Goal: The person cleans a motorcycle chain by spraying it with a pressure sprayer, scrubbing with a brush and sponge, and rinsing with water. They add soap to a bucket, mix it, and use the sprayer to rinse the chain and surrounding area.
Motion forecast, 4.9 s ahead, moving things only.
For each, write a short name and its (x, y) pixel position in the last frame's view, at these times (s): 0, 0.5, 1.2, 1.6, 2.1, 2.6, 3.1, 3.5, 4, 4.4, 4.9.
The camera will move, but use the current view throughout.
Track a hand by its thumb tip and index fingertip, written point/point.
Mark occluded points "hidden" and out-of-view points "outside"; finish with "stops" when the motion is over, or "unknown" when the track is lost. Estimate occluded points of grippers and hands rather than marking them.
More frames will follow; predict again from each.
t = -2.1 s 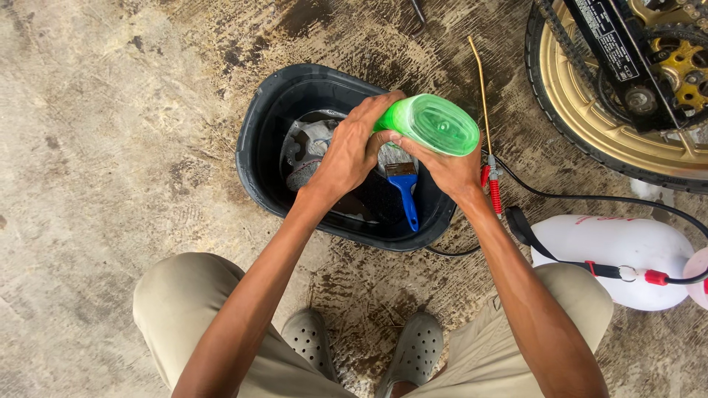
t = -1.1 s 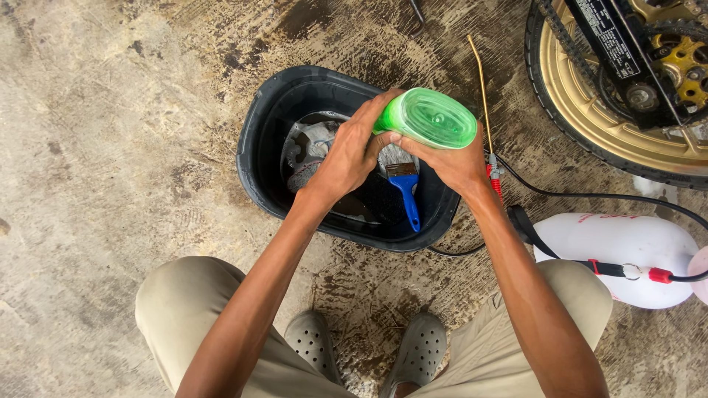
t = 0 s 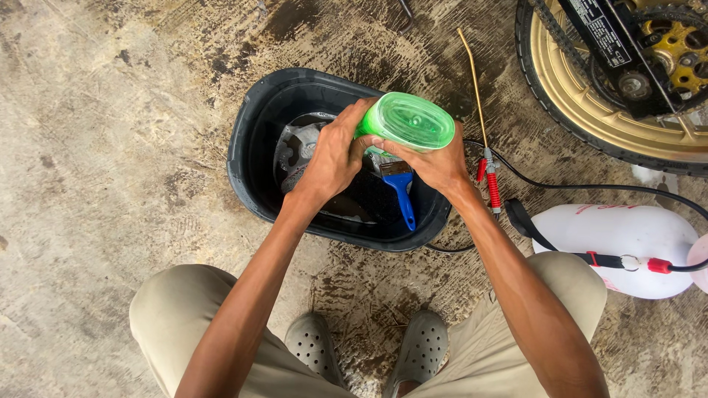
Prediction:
green dish soap pouch: (407, 122) (390, 163) (490, 145) (488, 179) stops
blue-handled paintbrush: (400, 188) (400, 188) (400, 188) (400, 188) (400, 188) (385, 191) (380, 174) (383, 178) (379, 170) (380, 168) (378, 181)
left hand: (373, 138)/(378, 100) (347, 121)/(361, 136) (417, 167)/(415, 141) (357, 220)/(372, 176) (353, 201)/(365, 191) (334, 226)/(340, 193) (348, 219)/(343, 194) (343, 216)/(338, 195) (344, 217)/(339, 194) (342, 215)/(336, 194) (344, 219)/(336, 201)
right hand: (382, 145)/(392, 121) (378, 188)/(375, 146) (491, 154)/(522, 133) (481, 189)/(510, 177) (426, 195)/(439, 194) (388, 217)/(373, 193) (370, 172)/(370, 172) (377, 176)/(381, 184) (373, 171)/(372, 166) (376, 176)/(374, 169) (370, 178)/(371, 178)

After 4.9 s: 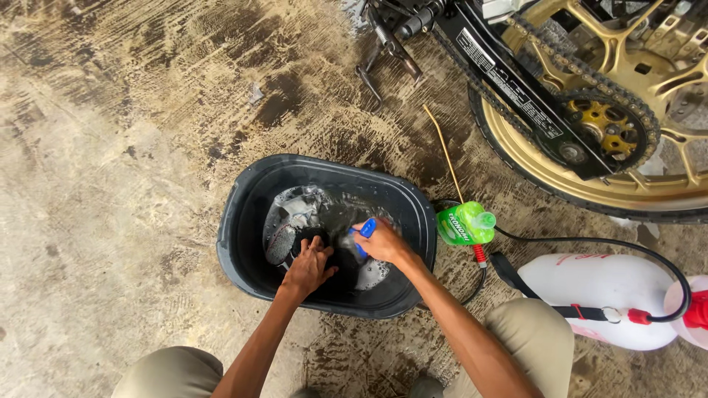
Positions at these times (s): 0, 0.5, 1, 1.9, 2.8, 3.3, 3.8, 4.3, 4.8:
blue-handled paintbrush: (363, 234) (364, 225) (367, 231) (370, 238) (369, 238) (373, 226) (396, 222) stops
brass sprayer wand with red-grey grip and black hose: (461, 200) (461, 200) (461, 200) (461, 200) (461, 200) (461, 200) (461, 200) (451, 216) (492, 221)
left hand: (334, 269)/(326, 251) (333, 270)/(326, 251) (330, 273)/(321, 251) (327, 267)/(320, 251) (330, 266)/(326, 246) (332, 269)/(326, 247) (432, 273)/(424, 270) (447, 302)/(445, 294) (470, 256)/(466, 252)
right hand: (356, 230)/(358, 229) (355, 224)/(354, 217) (364, 228)/(359, 233) (363, 233)/(360, 239) (358, 235)/(351, 233) (361, 235)/(367, 221) (487, 261)/(485, 267) (445, 241)/(456, 233) (506, 248)/(498, 263)

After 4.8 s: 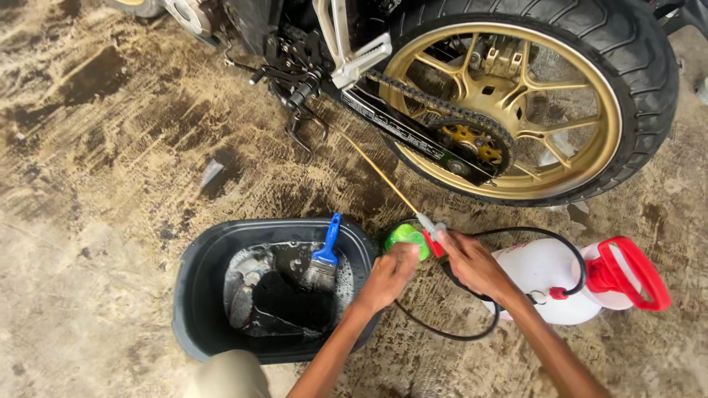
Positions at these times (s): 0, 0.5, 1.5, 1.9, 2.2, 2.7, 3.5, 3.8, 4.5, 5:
brass sprayer wand with red-grey grip and black hose: (421, 218) (435, 294) (427, 278) (420, 281) (422, 278) (423, 277) (428, 279) (427, 277) (446, 295) (472, 364)
left hand: (412, 254)/(412, 251) (442, 254)/(446, 268) (456, 268)/(445, 276) (442, 258)/(433, 277) (444, 259)/(436, 278) (444, 257)/(437, 278) (439, 257)/(434, 270) (436, 255)/(432, 267) (458, 277)/(453, 289) (486, 337)/(476, 353)
right hand: (442, 238)/(444, 253) (430, 315)/(412, 329) (419, 313)/(416, 296) (417, 314)/(415, 313) (415, 313)/(416, 313) (416, 314)/(415, 319) (426, 314)/(425, 322) (426, 315)/(426, 324) (441, 334)/(442, 352) (461, 397)/(466, 391)

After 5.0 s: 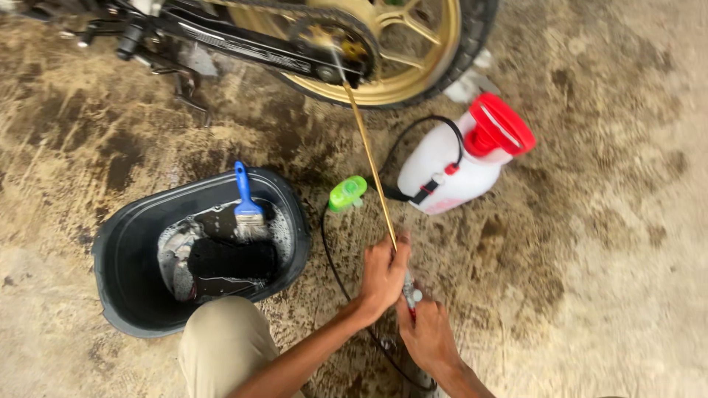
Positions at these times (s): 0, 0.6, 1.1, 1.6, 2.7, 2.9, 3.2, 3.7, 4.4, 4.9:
brass sprayer wand with red-grey grip and black hose: (400, 265) (421, 257) (403, 243) (378, 238) (400, 237) (403, 240) (402, 239) (409, 243) (392, 257) (586, 187)
left hand: (404, 237)/(403, 255) (429, 238)/(425, 257) (404, 225)/(405, 235) (372, 220)/(377, 239) (398, 219)/(403, 242) (402, 221)/(406, 244) (400, 222)/(405, 244) (359, 251)/(332, 248) (327, 248)/(326, 250) (398, 146)/(391, 157)
right hand: (403, 298)/(411, 293) (425, 292)/(429, 317) (403, 276)/(405, 278) (389, 275)/(393, 284) (404, 280)/(405, 269) (403, 281)/(402, 280) (403, 284)/(402, 283) (402, 272)/(402, 294) (389, 284)/(399, 318) (602, 237)/(615, 299)

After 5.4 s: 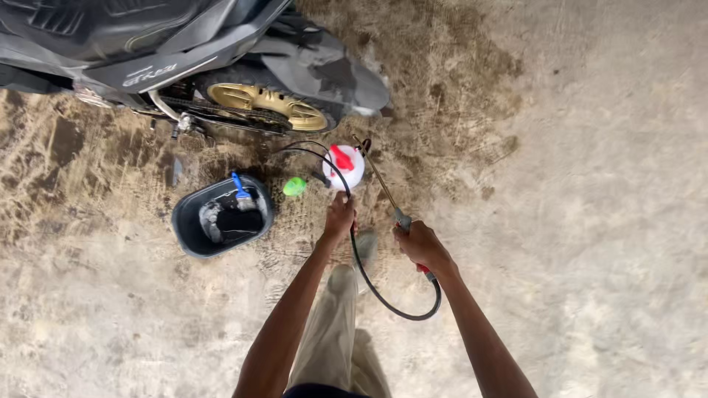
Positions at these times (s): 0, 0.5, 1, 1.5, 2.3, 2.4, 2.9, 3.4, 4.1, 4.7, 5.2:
brass sprayer wand with red-grey grip and black hose: (397, 211) (497, 140) (463, 80) (426, 69) (379, 25) (366, 18) (332, 8) (328, 4) (336, 32) (369, 38) (365, 75)
left hand: (354, 202)/(354, 201) (431, 184)/(428, 190) (447, 158)/(443, 166) (446, 136)/(442, 144) (429, 99)/(426, 102) (425, 91)/(422, 93) (403, 66)/(401, 64) (404, 64)/(399, 64) (403, 70)/(403, 71) (413, 85)/(412, 85) (387, 108)/(393, 106)
right hand: (396, 230)/(404, 244) (498, 160)/(504, 173) (478, 94)/(490, 100) (441, 76)/(452, 80) (397, 28)/(392, 20) (380, 22)/(384, 21) (350, 15)/(355, 15) (345, 11)/(351, 12) (356, 34)/(363, 35) (387, 35)/(392, 34) (382, 73)/(387, 72)

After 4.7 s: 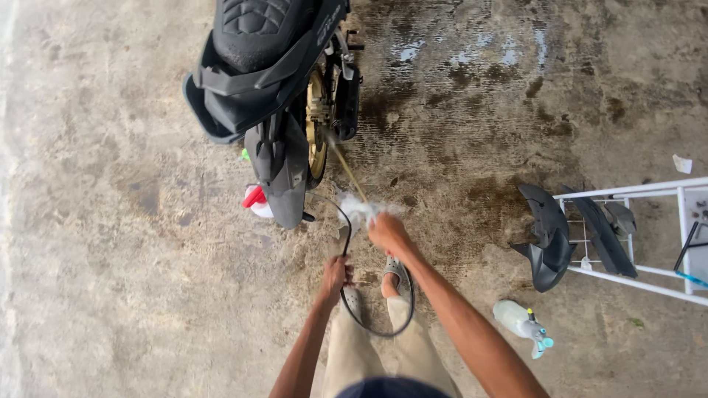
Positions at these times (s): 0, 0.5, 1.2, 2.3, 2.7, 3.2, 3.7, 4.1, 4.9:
left hand: (344, 258)/(349, 258) (356, 243)/(361, 250) (358, 219)/(360, 225) (356, 216)/(361, 218) stops

